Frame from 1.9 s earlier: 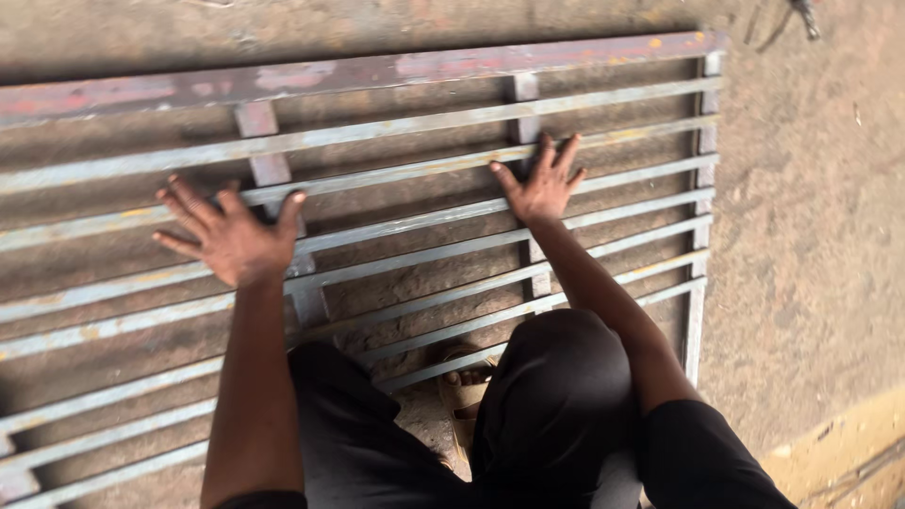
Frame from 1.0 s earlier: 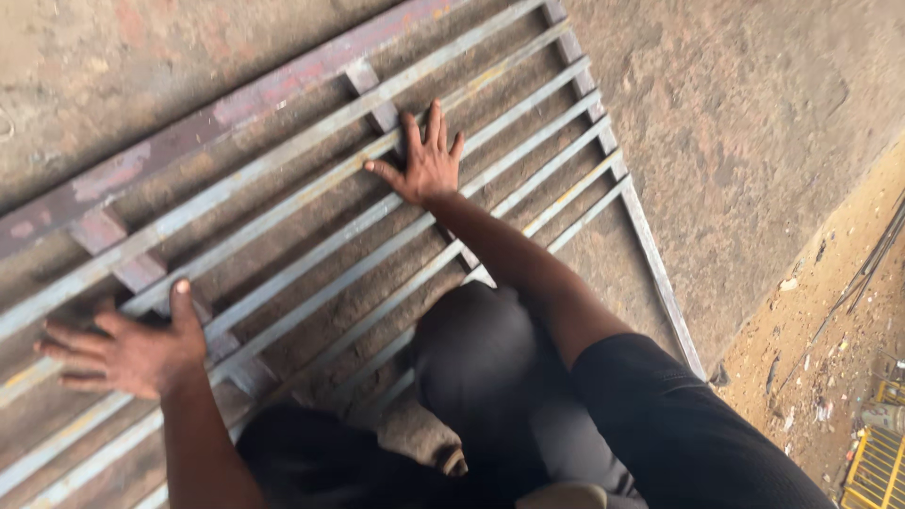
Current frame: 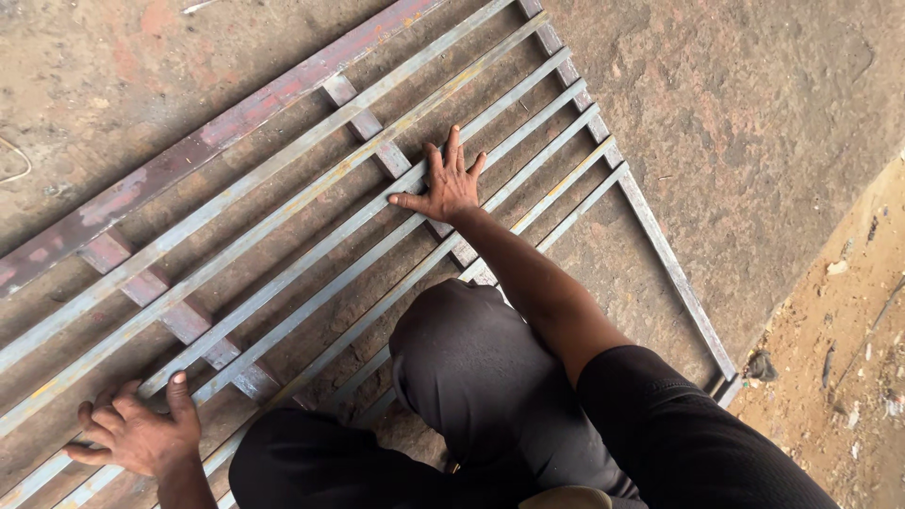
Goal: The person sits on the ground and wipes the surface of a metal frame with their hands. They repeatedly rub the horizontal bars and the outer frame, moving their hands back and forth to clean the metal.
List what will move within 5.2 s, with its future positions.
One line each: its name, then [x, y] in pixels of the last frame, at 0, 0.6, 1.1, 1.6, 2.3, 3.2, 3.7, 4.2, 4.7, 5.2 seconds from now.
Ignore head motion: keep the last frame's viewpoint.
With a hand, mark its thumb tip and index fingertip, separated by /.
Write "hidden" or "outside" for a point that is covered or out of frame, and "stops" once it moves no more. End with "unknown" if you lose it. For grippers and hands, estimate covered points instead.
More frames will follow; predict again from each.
flat grey metal bar: [314, 254] [312, 256] [301, 232] [301, 227] [298, 221] [291, 207] stops
flat grey metal bar: [335, 286] [335, 286] [335, 286] [335, 286] [335, 286] [314, 252] [318, 256] [322, 251] [321, 253] [314, 246]
left hand: [178, 385]/[143, 396] [177, 378]/[138, 392] [153, 356]/[109, 366] [158, 355]/[117, 360] [161, 333]/[116, 343] [174, 368]/[143, 368] [182, 379]/[152, 378] [182, 381]/[154, 386] [187, 379]/[158, 383] [188, 362]/[150, 370]
right hand: [389, 203]/[428, 142] [388, 204]/[421, 145] [385, 192]/[424, 135] [384, 177]/[417, 125] [386, 171]/[421, 115] [437, 178]/[467, 134] [434, 175]/[456, 136] [436, 177]/[455, 141] [436, 181]/[456, 137] [436, 169]/[456, 121]

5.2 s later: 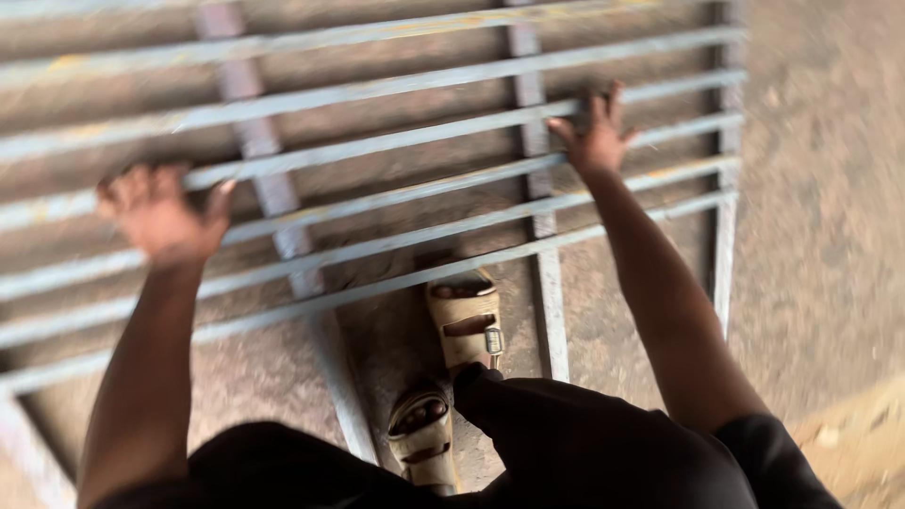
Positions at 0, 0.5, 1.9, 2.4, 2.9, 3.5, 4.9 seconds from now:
flat grey metal bar with yellow patch: [421, 235] [421, 235] [421, 235] [421, 235] [421, 235] [421, 235] [430, 217]
left hand: [224, 196]/[183, 184] [240, 182]/[189, 175] [241, 219]/[210, 212] [236, 240]/[200, 234] [234, 236]/[195, 231] [239, 236]/[202, 230] [278, 265]/[242, 261]
right hand: [549, 123]/[591, 85] [552, 123]/[589, 91] [553, 164]/[599, 123] [550, 166]/[589, 131] [550, 160]/[607, 120] [552, 158]/[609, 120] [553, 191]/[596, 166]

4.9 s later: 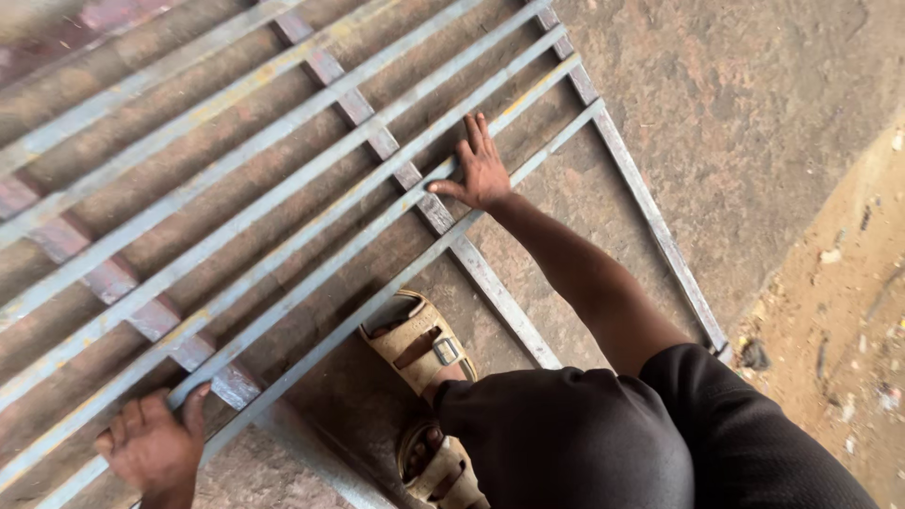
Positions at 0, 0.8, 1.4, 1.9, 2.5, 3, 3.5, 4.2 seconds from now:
flat grey metal bar with rust spots: [288, 249] [288, 249] [288, 249] [288, 249] [288, 249] [295, 239] [295, 242] [307, 272]
flat grey metal bar with yellow patch: [322, 273] [321, 270] [318, 265] [325, 268] [349, 245] [345, 246] [348, 249] [341, 298]
left hand: [203, 387]/[164, 402] [209, 386]/[167, 402] [197, 380]/[156, 393] [161, 377]/[139, 396] [114, 393]/[62, 408] [123, 382]/[68, 396] [122, 384]/[65, 401] [145, 418]/[91, 422]
right hand: [433, 188]/[464, 144] [431, 185]/[463, 142] [433, 175]/[457, 124] [435, 184]/[458, 143] [447, 155]/[473, 110] [437, 159]/[465, 111] [442, 159]/[468, 112] [455, 189]/[479, 141]

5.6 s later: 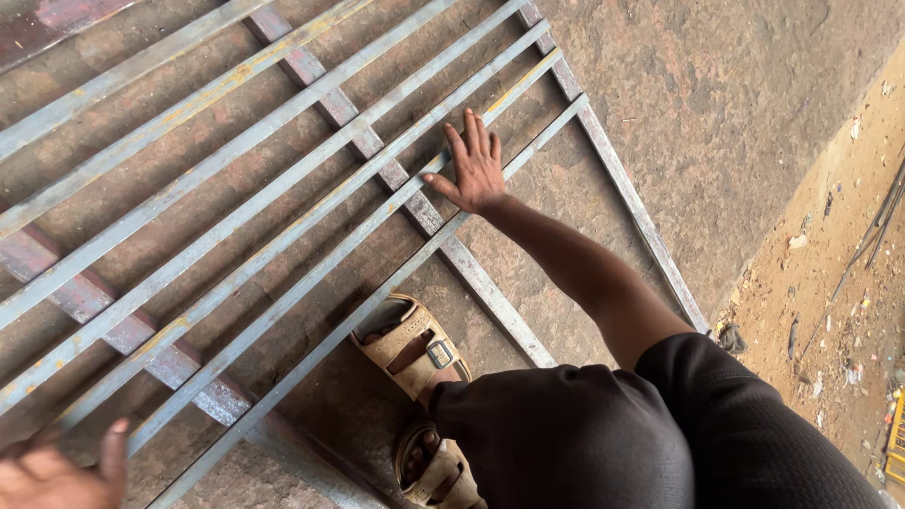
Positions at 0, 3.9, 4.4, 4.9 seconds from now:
flat grey metal bar with yellow patch: [311, 279] [287, 265] stops
flat grey metal bar: [349, 325] [321, 312] [307, 324] [311, 315]
right hand: [427, 177]/[451, 124] [368, 241]/[373, 205] [389, 229]/[399, 191] [407, 212]/[427, 170]

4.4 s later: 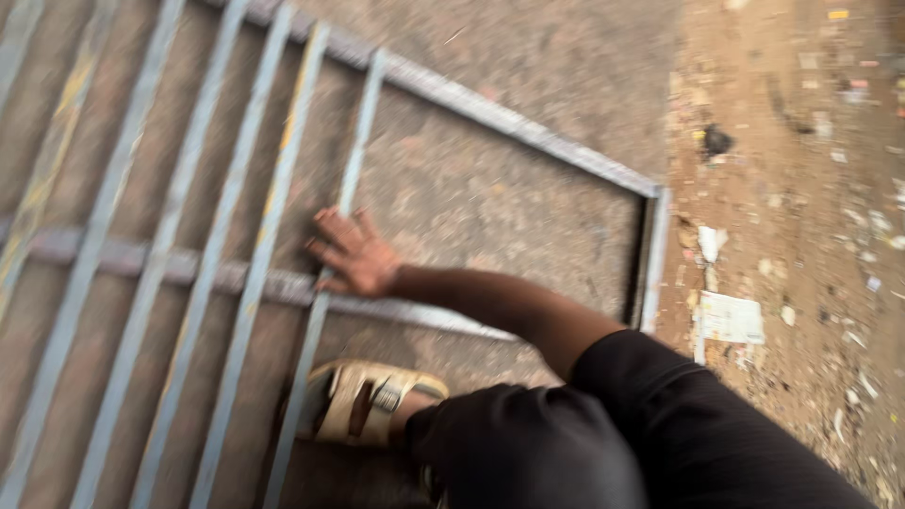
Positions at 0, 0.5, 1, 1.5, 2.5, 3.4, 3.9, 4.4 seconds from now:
flat grey metal bar: [290, 424] [296, 397] [288, 399] [292, 393] [307, 376] [295, 360] [301, 374] [294, 368]
right hand: [319, 286]/[310, 239] [326, 262]/[326, 203] [318, 263]/[318, 205] [338, 237]/[373, 186] [347, 206]/[354, 212] [343, 194]/[343, 209] [351, 189]/[375, 210] [345, 176]/[342, 197]

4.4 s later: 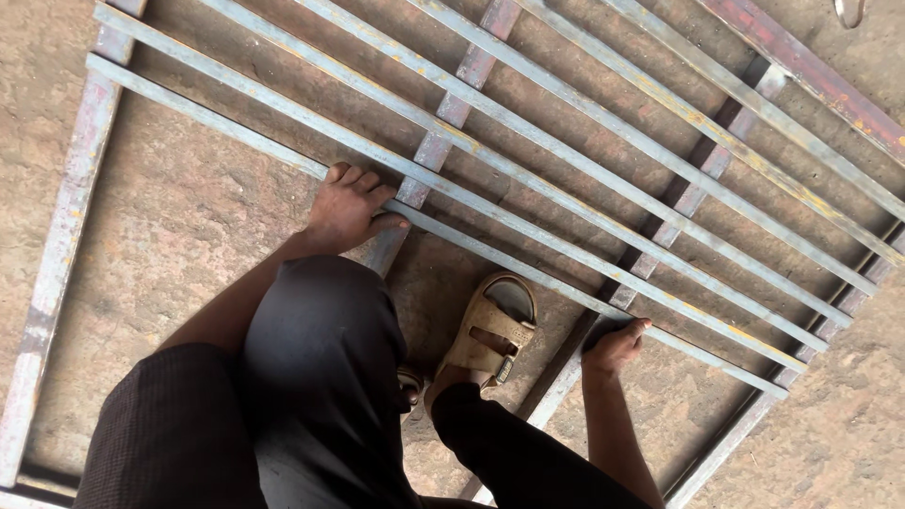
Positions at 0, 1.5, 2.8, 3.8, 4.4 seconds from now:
flat grey metal bar with yellow patch: [527, 228] [532, 225] [500, 219] [486, 219] [542, 240]
flat grey metal bar: [509, 262] [515, 265] [490, 254] [482, 256] [517, 265]
left hand: [402, 228]/[387, 197] [393, 174]/[377, 142] [351, 176]/[335, 147] [357, 179]/[340, 151] [309, 75]/[242, 36]
right hand: [651, 321]/[624, 311] [662, 315]/[631, 313] [637, 311]/[612, 315] [634, 304]/[599, 310] [655, 321]/[623, 321]

